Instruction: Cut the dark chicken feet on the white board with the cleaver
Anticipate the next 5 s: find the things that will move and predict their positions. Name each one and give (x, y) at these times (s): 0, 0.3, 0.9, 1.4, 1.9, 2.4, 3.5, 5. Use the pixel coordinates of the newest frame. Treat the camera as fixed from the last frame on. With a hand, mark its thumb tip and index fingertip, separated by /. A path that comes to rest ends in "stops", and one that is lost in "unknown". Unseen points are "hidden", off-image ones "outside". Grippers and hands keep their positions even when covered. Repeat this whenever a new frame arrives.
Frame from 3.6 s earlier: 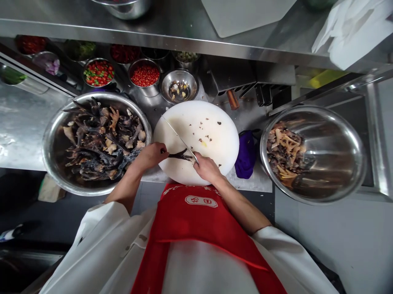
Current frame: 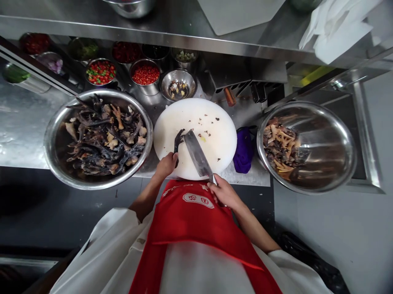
steel cleaver: (198, 154) (199, 153) (211, 159) (205, 118) (205, 131) (182, 138) (176, 136) (257, 120)
black chicken foot: (177, 141) (170, 142) (163, 150) (175, 163) (183, 151) (189, 145) (190, 144) (273, 125)
left hand: (177, 154)/(175, 160) (172, 157)/(167, 159) (168, 166)/(171, 166) (183, 178)/(185, 176) (190, 165)/(187, 169) (187, 163)/(186, 160) (188, 164)/(187, 161) (273, 136)/(273, 121)
right hand: (208, 183)/(207, 182) (215, 180)/(212, 177) (249, 168)/(237, 167) (236, 129)/(224, 125) (226, 152)/(220, 148) (203, 166)/(199, 158) (197, 162)/(192, 153) (238, 171)/(233, 165)

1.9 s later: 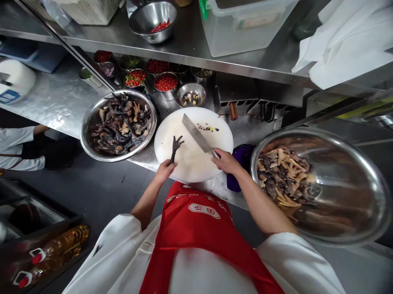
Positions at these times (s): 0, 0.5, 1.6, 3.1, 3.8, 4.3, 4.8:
steel cleaver: (197, 135) (176, 137) (171, 134) (253, 136) (223, 153) (200, 148) (191, 144)
black chicken foot: (175, 149) (182, 145) (183, 145) (255, 139) hidden hidden hidden
left hand: (177, 162)/(175, 166) (177, 161)/(177, 158) (176, 161)/(177, 159) (254, 150)/(255, 135) (146, 126)/(146, 125) unknown
right hand: (212, 159)/(209, 154) (186, 165)/(186, 158) (182, 160)/(181, 152) (222, 182)/(221, 176) (216, 177)/(218, 175) (194, 176)/(199, 171) (190, 170)/(191, 165)

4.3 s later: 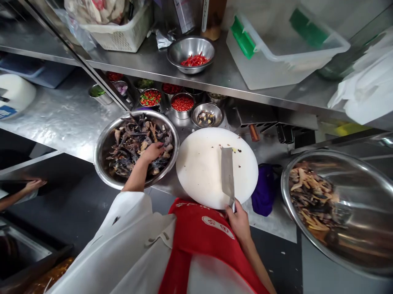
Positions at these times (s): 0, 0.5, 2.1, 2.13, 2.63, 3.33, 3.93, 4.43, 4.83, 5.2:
steel cleaver: (228, 172) (218, 169) (214, 159) (217, 158) (210, 156) (208, 153) (205, 151) (214, 149) (218, 157) (230, 143)
brownish chicken foot: hidden (203, 174) (201, 178) (202, 179) (205, 176) (202, 171) (202, 171) (199, 177) (203, 167) (206, 159)
right hand: (227, 205)/(228, 197) (223, 199)/(221, 192) (220, 183)/(220, 184) (221, 183)/(221, 183) (218, 179)/(218, 180) (213, 178)/(212, 178) (210, 176)/(209, 175) (219, 173)/(217, 176) (232, 177)/(234, 180) (228, 175)/(226, 175)

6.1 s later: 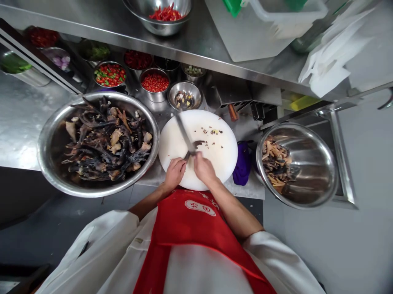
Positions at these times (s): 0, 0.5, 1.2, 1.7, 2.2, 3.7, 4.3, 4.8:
steel cleaver: (185, 134) (190, 141) (186, 136) (184, 138) (213, 143) (222, 158) stops
mottled gray chicken foot: hidden hidden hidden hidden hidden hidden (15, 148) (99, 157)
left hand: (186, 164)/(188, 162) (190, 165)/(190, 161) (190, 165)/(191, 163) (191, 164)/(192, 163) (186, 156)/(189, 152) unknown
right hand: (197, 158)/(197, 155) (199, 163)/(198, 159) (195, 160)/(195, 155) (196, 158)/(196, 154) (212, 167)/(211, 166) (226, 177)/(227, 178) stops

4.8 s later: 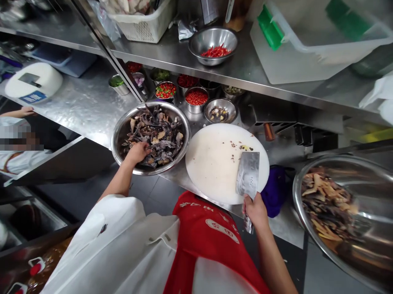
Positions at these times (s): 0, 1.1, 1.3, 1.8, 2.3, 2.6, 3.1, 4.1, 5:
steel cleaver: (248, 174) (244, 172) (243, 173) (239, 165) (230, 149) (224, 156) (222, 153) (231, 155) (227, 149)
mottled gray chicken foot: (144, 145) (149, 137) (175, 145) (224, 180) (225, 181) (226, 180) (227, 183) (217, 165) (215, 167)
left hand: (153, 151)/(150, 149) (150, 149)/(150, 153) (170, 157)/(176, 161) (219, 186)/(219, 193) (226, 187)/(225, 192) (226, 187)/(226, 192) (228, 190)/(227, 196) (213, 155)/(208, 155) (210, 154)/(205, 153)
right hand: (245, 195)/(246, 196) (246, 195)/(246, 194) (246, 195)/(245, 193) (245, 189)/(244, 187) (241, 176)/(240, 173) (238, 184)/(233, 179) (234, 180)/(232, 174) (238, 176)/(237, 173) (235, 169)/(234, 168)

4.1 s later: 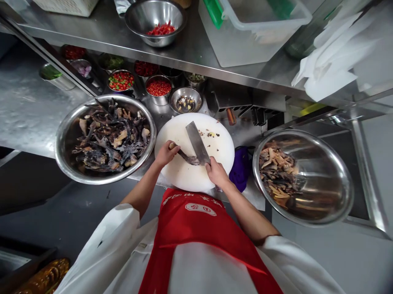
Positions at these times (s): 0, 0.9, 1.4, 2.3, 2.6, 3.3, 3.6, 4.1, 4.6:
steel cleaver: (198, 144) (194, 139) (194, 135) (187, 139) (181, 142) (195, 136) (195, 140) (201, 144) (203, 147)
mottled gray chicken foot: (185, 157) (185, 158) (186, 157) (185, 155) (182, 156) (184, 158) (183, 159) (180, 162) (176, 148)
left hand: (180, 147)/(176, 148) (178, 146)/(173, 146) (179, 145)/(174, 142) (179, 146)/(174, 144) (178, 146)/(173, 143) (178, 146)/(173, 143) (178, 144)/(171, 143) (178, 145)/(175, 143) (176, 162)/(171, 160)
right hand: (207, 163)/(206, 161) (203, 157)/(203, 156) (199, 157)/(199, 156) (194, 161)/(194, 159) (192, 165)/(191, 160) (201, 158)/(201, 157) (205, 157)/(204, 157) (210, 163)/(208, 162) (211, 167)/(210, 166)

